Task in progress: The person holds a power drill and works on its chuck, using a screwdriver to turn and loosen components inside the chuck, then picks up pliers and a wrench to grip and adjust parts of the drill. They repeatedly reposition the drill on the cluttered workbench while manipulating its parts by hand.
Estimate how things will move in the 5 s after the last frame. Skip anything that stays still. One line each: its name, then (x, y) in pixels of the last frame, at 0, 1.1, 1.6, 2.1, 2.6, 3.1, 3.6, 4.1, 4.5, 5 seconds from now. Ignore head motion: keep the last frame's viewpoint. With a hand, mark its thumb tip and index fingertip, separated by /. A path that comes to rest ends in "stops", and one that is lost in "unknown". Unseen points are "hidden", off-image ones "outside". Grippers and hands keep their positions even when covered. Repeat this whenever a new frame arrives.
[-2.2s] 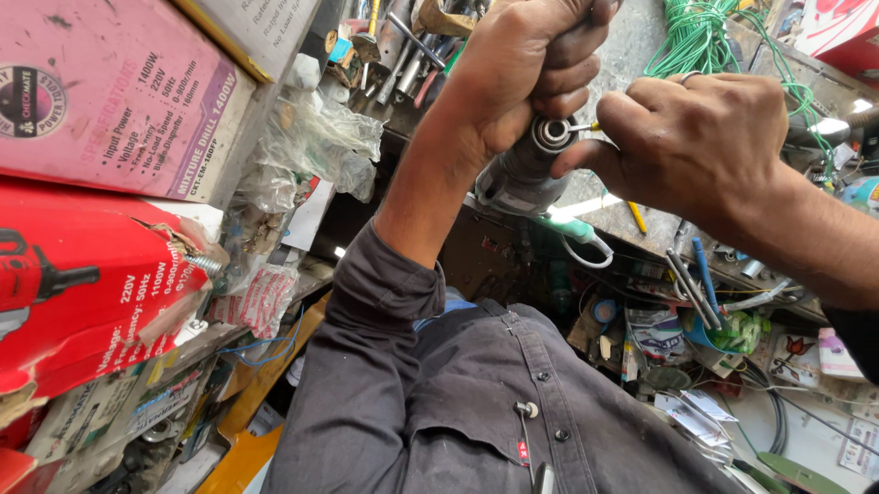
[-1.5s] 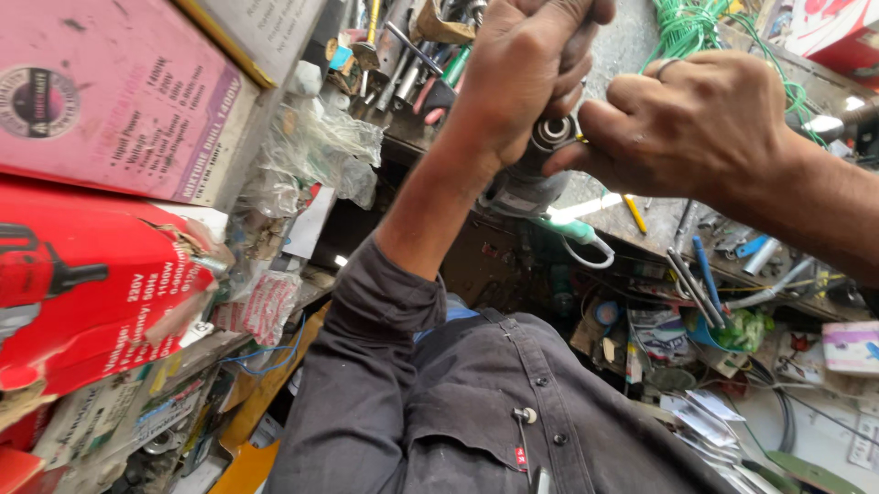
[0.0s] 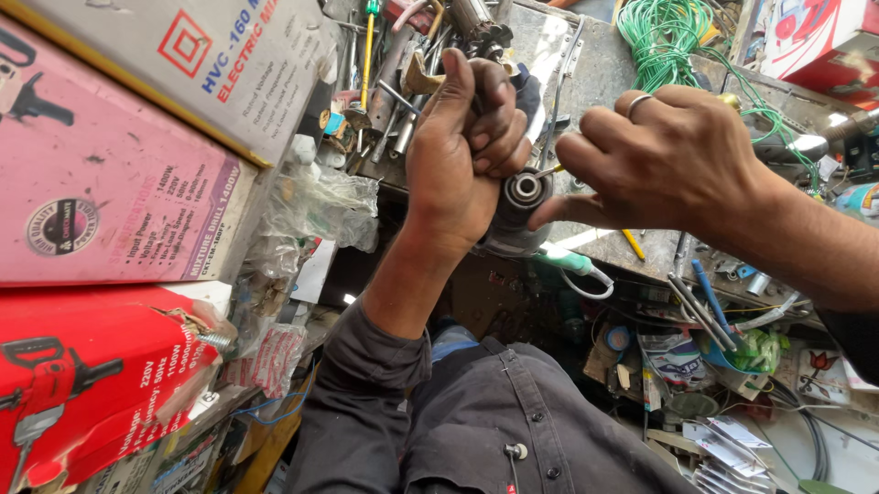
gray power drill: (514, 225) (529, 195) (527, 190) (520, 198) (513, 213) (511, 216) (506, 219) (489, 213) stops
yellow-handled screwdriver: (560, 169) (537, 164) (550, 163) (556, 179) (561, 187) (565, 182) (561, 172) (570, 171) (567, 167) (565, 165)
thin metal pick: hidden hidden hidden hidden hidden hidden hidden (479, 139) (501, 165) (500, 163)
left hand: (444, 57)/(496, 98) (425, 67)/(465, 108) (416, 74)/(462, 111) (492, 38)/(521, 92) (515, 41)/(535, 100) (509, 39)/(535, 100) (492, 59)/(521, 109) (493, 128)/(491, 149) (492, 167)/(493, 150) (501, 180)/(494, 161)
right hand: (540, 217)/(614, 161) (537, 223)/(590, 144) (544, 208)/(595, 133) (533, 227)/(607, 175) (532, 231)/(614, 194) (531, 226)/(614, 188) (535, 218)/(613, 175) (548, 210)/(615, 167) (564, 173)/(619, 148) (563, 177)/(612, 142)

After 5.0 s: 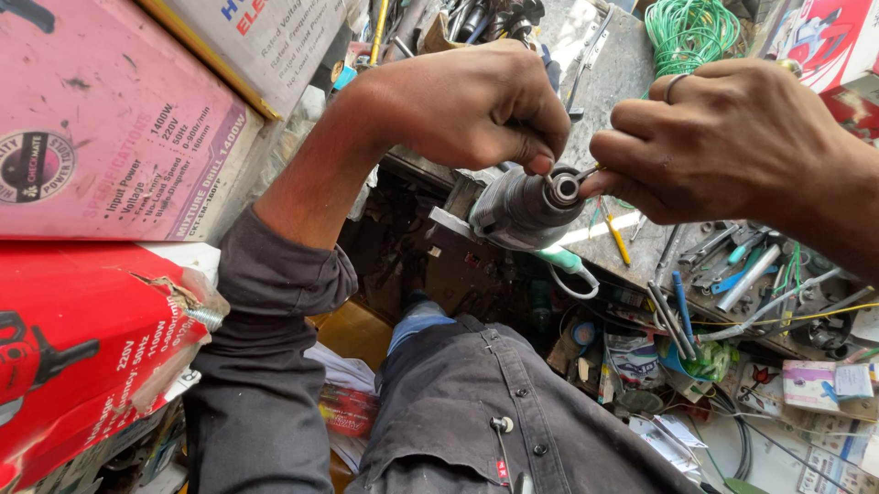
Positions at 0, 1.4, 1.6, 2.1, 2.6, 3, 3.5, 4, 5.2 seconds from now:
gray power drill: (518, 211) (523, 226) (526, 229) (524, 230) (524, 235) (522, 239) (525, 229) (519, 208) (519, 208)
yellow-handled screwdriver: (596, 169) (605, 194) (582, 207) (578, 209) (569, 211) (562, 209) (561, 209) stops
left hand: (535, 176)/(529, 155) (551, 196)/(558, 173) (553, 197)/(558, 173) (554, 197)/(559, 173) (549, 210)/(557, 183) (545, 203)/(551, 181) (528, 191)/(556, 170) (506, 290)/(512, 284) (502, 306)/(517, 291)
right hand: (592, 181)/(650, 153) (607, 199)/(637, 209) (584, 218)/(610, 223) (574, 221)/(607, 237) (564, 219)/(586, 240) (560, 216)/(575, 233) (556, 217)/(570, 233) stops

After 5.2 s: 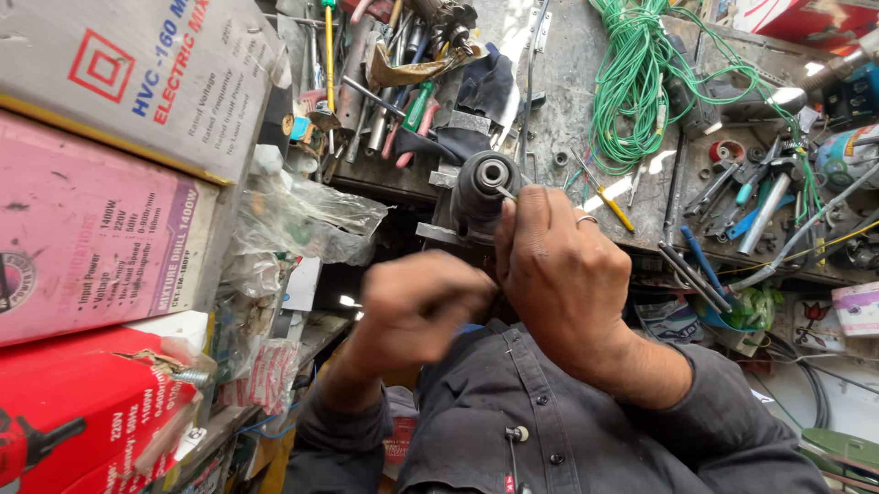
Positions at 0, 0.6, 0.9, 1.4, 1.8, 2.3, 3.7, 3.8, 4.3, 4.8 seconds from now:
gray power drill: (478, 202) (481, 214) (484, 217) (486, 223) (491, 219) (501, 223) (452, 205) (452, 205) (452, 205) (498, 199)
yellow-handled screwdriver: (511, 196) (508, 200) (507, 200) (512, 196) (510, 194) (524, 180) (672, 278) (674, 280) (650, 258) (623, 216)
black chuck sleeve: (490, 177) (497, 183) (499, 183) (497, 182) (503, 182) (507, 188) (415, 184) (415, 184) (415, 184) (467, 155)
left hand: (486, 299)/(495, 281) (491, 193)/(495, 181) (494, 188)/(495, 179) (493, 187)/(495, 179) (494, 185)/(495, 177) (500, 185)/(501, 177) (588, 154)/(588, 152) (588, 138)/(589, 137) (621, 215)/(626, 201) (550, 141)/(523, 142)
right hand: (509, 202)/(532, 215) (505, 205)/(528, 222) (501, 207)/(522, 224) (510, 208)/(538, 223) (507, 208)/(526, 220) (525, 194)/(556, 195) (662, 268)/(652, 286) (664, 268)/(652, 281) (646, 256)/(634, 230) (619, 214)/(601, 181)

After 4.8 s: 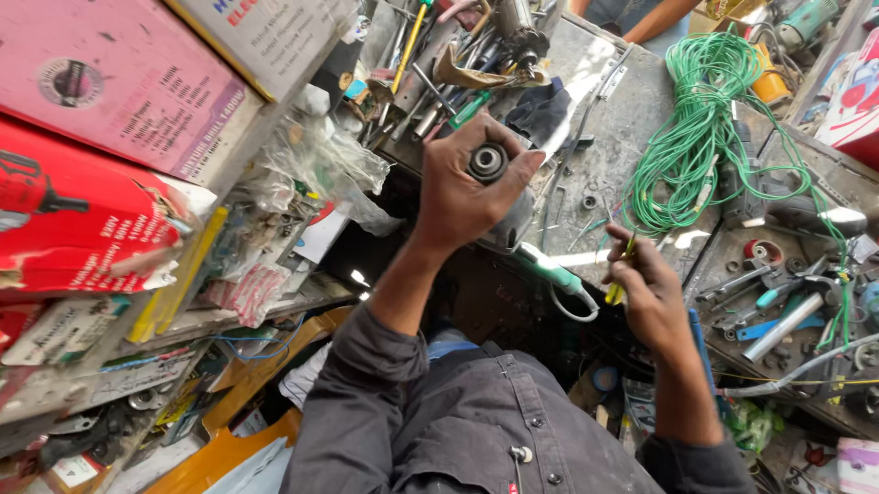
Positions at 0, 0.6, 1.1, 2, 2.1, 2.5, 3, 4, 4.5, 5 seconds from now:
gray power drill: (505, 214) (508, 229) (507, 233) (505, 225) (507, 224) (507, 217) (498, 216) (500, 204) (502, 224) (500, 222)
yellow-handled screwdriver: (619, 270) (518, 153) (601, 99) (631, 130) (650, 131) (542, 164) (603, 200) (580, 125) (574, 112) (561, 104)
black chuck sleeve: (488, 162) (505, 164) (506, 172) (515, 183) (517, 186) (520, 207) (524, 229) (516, 193) (510, 169) (511, 164)
left hand: (544, 156)/(523, 151) (534, 163)/(489, 123) (531, 169)/(502, 144) (533, 172)/(517, 160) (533, 170)/(513, 157) (532, 178)/(513, 165) (530, 191)/(514, 163) (534, 216)/(510, 147) (536, 202)/(525, 132) (539, 186)/(528, 139)
right hand: (615, 266)/(609, 231) (489, 184)/(480, 154) (552, 147)/(568, 128) (619, 142)/(614, 120) (621, 143)/(608, 106) (570, 184)/(538, 151) (628, 239)/(552, 191) (550, 169)/(552, 148) (545, 140)/(549, 129) (533, 132)/(526, 117)

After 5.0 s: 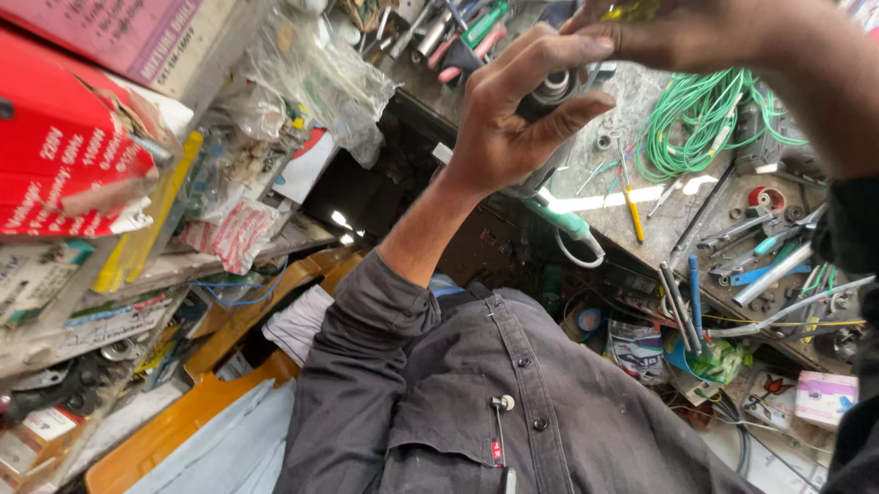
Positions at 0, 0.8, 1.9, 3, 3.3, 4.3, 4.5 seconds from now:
gray power drill: (538, 158) (538, 144) (527, 135) (527, 135) (527, 135) (536, 142) (532, 134)
yellow-handled screwdriver: (625, 11) (736, 169) (660, 230) (647, 246) (649, 223) (719, 19) (694, 9)
black chuck sleeve: (554, 86) (521, 22) hidden (643, 123) (643, 123) hidden hidden
left hand: (609, 111)/(603, 49) (610, 26)/(584, 23) (649, 112)/(655, 67) (625, 266)/(640, 226) (605, 273)/(611, 231) (560, 120)/(569, 71) (563, 124)/(564, 68)
right hand: (586, 46)/(575, 27) (746, 167)/(730, 168) (658, 227)/(663, 204) (638, 247)/(622, 228) (622, 211)/(619, 211) (717, 35)/(709, 12) (694, 21)/outside

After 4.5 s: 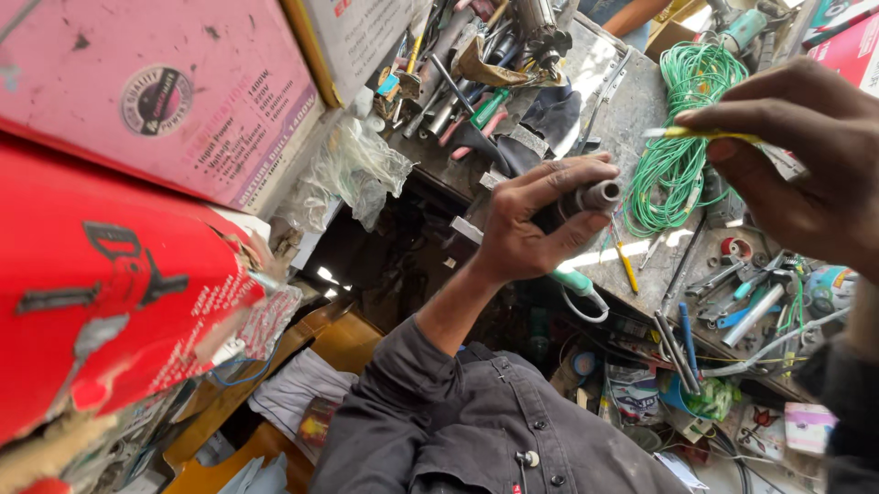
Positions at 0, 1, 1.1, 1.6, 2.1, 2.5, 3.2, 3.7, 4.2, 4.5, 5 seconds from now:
yellow-handled screwdriver: (714, 134) (657, 95) (677, 94) (693, 122) (658, 107) (619, 90) (689, 94) (656, 113) (659, 129) (669, 135) (625, 221)
left hand: (605, 219)/(604, 174) (608, 223)/(601, 179) (610, 223)/(602, 177) (610, 225)/(604, 177) (611, 224)/(602, 176) (611, 227)/(604, 175) (606, 215)/(602, 169) (602, 206)/(597, 166) (574, 182)/(592, 161) (573, 176)/(594, 158) (572, 174)/(585, 162)
right hand: (714, 142)/(696, 121) (680, 154)/(607, 146) (683, 153)/(617, 145) (727, 179)/(635, 151) (704, 145)/(625, 146) (667, 167)/(602, 159) (675, 167)/(615, 156) (694, 164)/(610, 149) (664, 172)/(606, 152) (671, 153)/(623, 141) (582, 216)/(595, 170)

